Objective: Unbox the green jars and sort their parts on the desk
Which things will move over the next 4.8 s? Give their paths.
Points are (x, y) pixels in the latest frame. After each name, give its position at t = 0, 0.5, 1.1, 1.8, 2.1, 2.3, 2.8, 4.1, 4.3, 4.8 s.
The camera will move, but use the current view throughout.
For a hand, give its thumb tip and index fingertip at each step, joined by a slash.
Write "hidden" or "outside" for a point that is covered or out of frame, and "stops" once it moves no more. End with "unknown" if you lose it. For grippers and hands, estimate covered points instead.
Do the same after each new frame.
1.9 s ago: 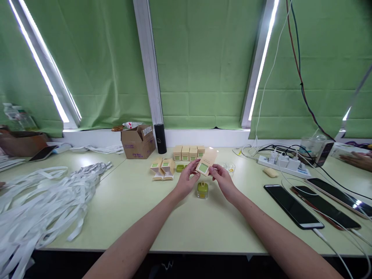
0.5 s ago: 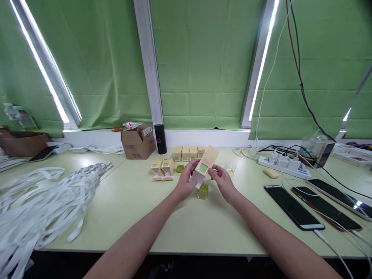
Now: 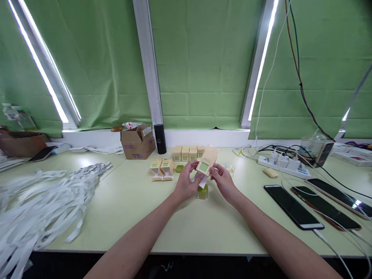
tan paper carton with green label: (206, 165) (207, 166) (209, 168) (205, 165) (203, 169) (206, 175) (194, 153) (162, 190) (163, 185) (163, 185)
left hand: (203, 175)/(201, 162) (204, 177)/(200, 164) (197, 169)/(197, 160) (201, 170)/(200, 167) (198, 169)/(196, 168) (194, 170)/(198, 173) (187, 159)/(186, 157) (157, 181)/(153, 181) (160, 172)/(159, 166) (199, 196)/(203, 185)
right hand: (210, 167)/(208, 166) (211, 167)/(206, 169) (212, 166)/(210, 164) (212, 167)/(209, 165) (219, 164)/(218, 161) (217, 165)/(217, 162) (216, 166)/(215, 164) (212, 169)/(211, 168) stops

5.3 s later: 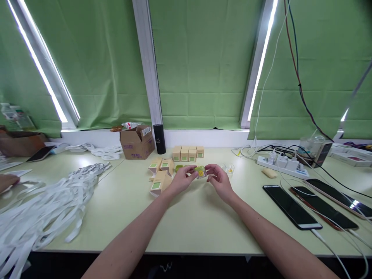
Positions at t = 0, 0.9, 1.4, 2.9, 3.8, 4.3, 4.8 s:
green jar lid: (200, 170) (201, 171) (196, 173) (199, 175) (187, 168) stops
clear jar base: (201, 176) (204, 175) (199, 174) (203, 178) (213, 167) (235, 170) (232, 174)
left hand: (200, 172)/(198, 167) (203, 174)/(199, 170) (198, 180)/(199, 167) (196, 172)/(198, 173) (186, 162)/(184, 167) stops
right hand: (207, 177)/(206, 169) (202, 181)/(205, 169) (204, 180)/(208, 166) (200, 182)/(199, 171) (211, 172)/(213, 160) (238, 176)/(234, 168) (239, 177)/(233, 168)

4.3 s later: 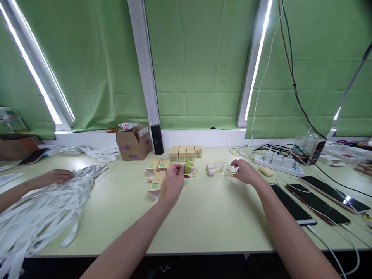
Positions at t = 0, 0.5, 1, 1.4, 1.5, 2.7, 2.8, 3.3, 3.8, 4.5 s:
green jar lid: (187, 169) (187, 169) (188, 169) (188, 169) (188, 169) (190, 172) (191, 171) (196, 171) stops
left hand: (186, 163)/(185, 168) (186, 164)/(185, 168) (186, 164)/(185, 168) (187, 164)/(185, 168) (187, 163)/(185, 168) (192, 174)/(191, 177) (195, 174)/(194, 177) (194, 169)/(194, 169) (196, 170)/(196, 170) (192, 170)/(193, 167)
right hand: (236, 175)/(232, 168) (237, 176)/(231, 167) (239, 177)/(235, 174) (239, 176)/(235, 174) (239, 176)/(235, 173) (193, 177)/(193, 163) (193, 175)/(196, 161) (199, 168)/(198, 171) (200, 170)/(200, 174) (197, 176)/(197, 171)

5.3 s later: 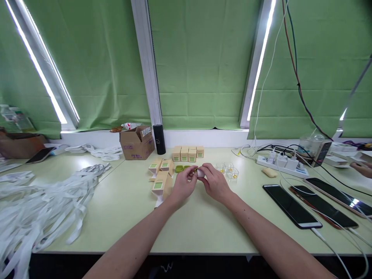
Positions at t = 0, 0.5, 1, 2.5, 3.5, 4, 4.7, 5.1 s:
green jar lid: (196, 172) (197, 172) (196, 171) (190, 166) stops
white inner jar cup: (201, 173) (201, 172) (202, 170) (209, 161) (206, 167) (207, 167) (210, 170) hidden
left hand: (197, 175)/(199, 167) (197, 172)/(199, 168) (201, 174)/(199, 167) (192, 168)/(188, 161) (192, 169)/(189, 161) (192, 169)/(189, 162) (193, 170)/(188, 162) (195, 170)/(190, 163)
right hand: (201, 176)/(197, 170) (202, 175)/(198, 169) (202, 171)/(201, 169) (208, 164)/(208, 157) (208, 169)/(204, 162) (208, 169)/(205, 163) (210, 169)/(206, 159) (200, 179)/(198, 164)

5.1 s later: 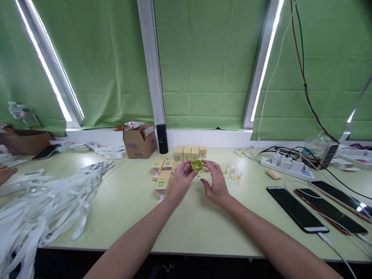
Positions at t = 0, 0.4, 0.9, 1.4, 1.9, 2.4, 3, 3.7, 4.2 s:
green jar lid: (196, 165) (200, 169) (204, 170) stops
left hand: (199, 170)/(193, 162) (198, 167)/(200, 171) (200, 169)/(204, 180) (200, 172)/(201, 168) (201, 172)/(201, 171) (200, 174)/(200, 174) (200, 175)/(201, 176) (201, 174)/(200, 169) (201, 177)/(202, 165)

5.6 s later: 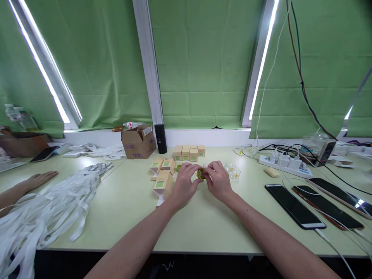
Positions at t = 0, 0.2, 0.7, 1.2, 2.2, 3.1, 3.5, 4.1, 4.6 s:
green jar lid: (201, 174) (201, 173) (201, 171) (198, 169) (183, 162) (184, 162) (189, 168) (190, 174) (190, 175)
left hand: (201, 179)/(204, 168) (200, 177)/(202, 167) (199, 176)/(201, 166) (196, 174)/(197, 165) (179, 162)/(182, 164) (181, 161)/(183, 165) (189, 172)/(190, 174) (189, 177)/(189, 182) (183, 176)/(187, 179)
right hand: (206, 172)/(202, 175) (206, 172)/(202, 176) (206, 172)/(204, 177) (205, 174)/(203, 178) (204, 166)/(201, 168) (199, 188)/(200, 190) (200, 192)/(197, 191) stops

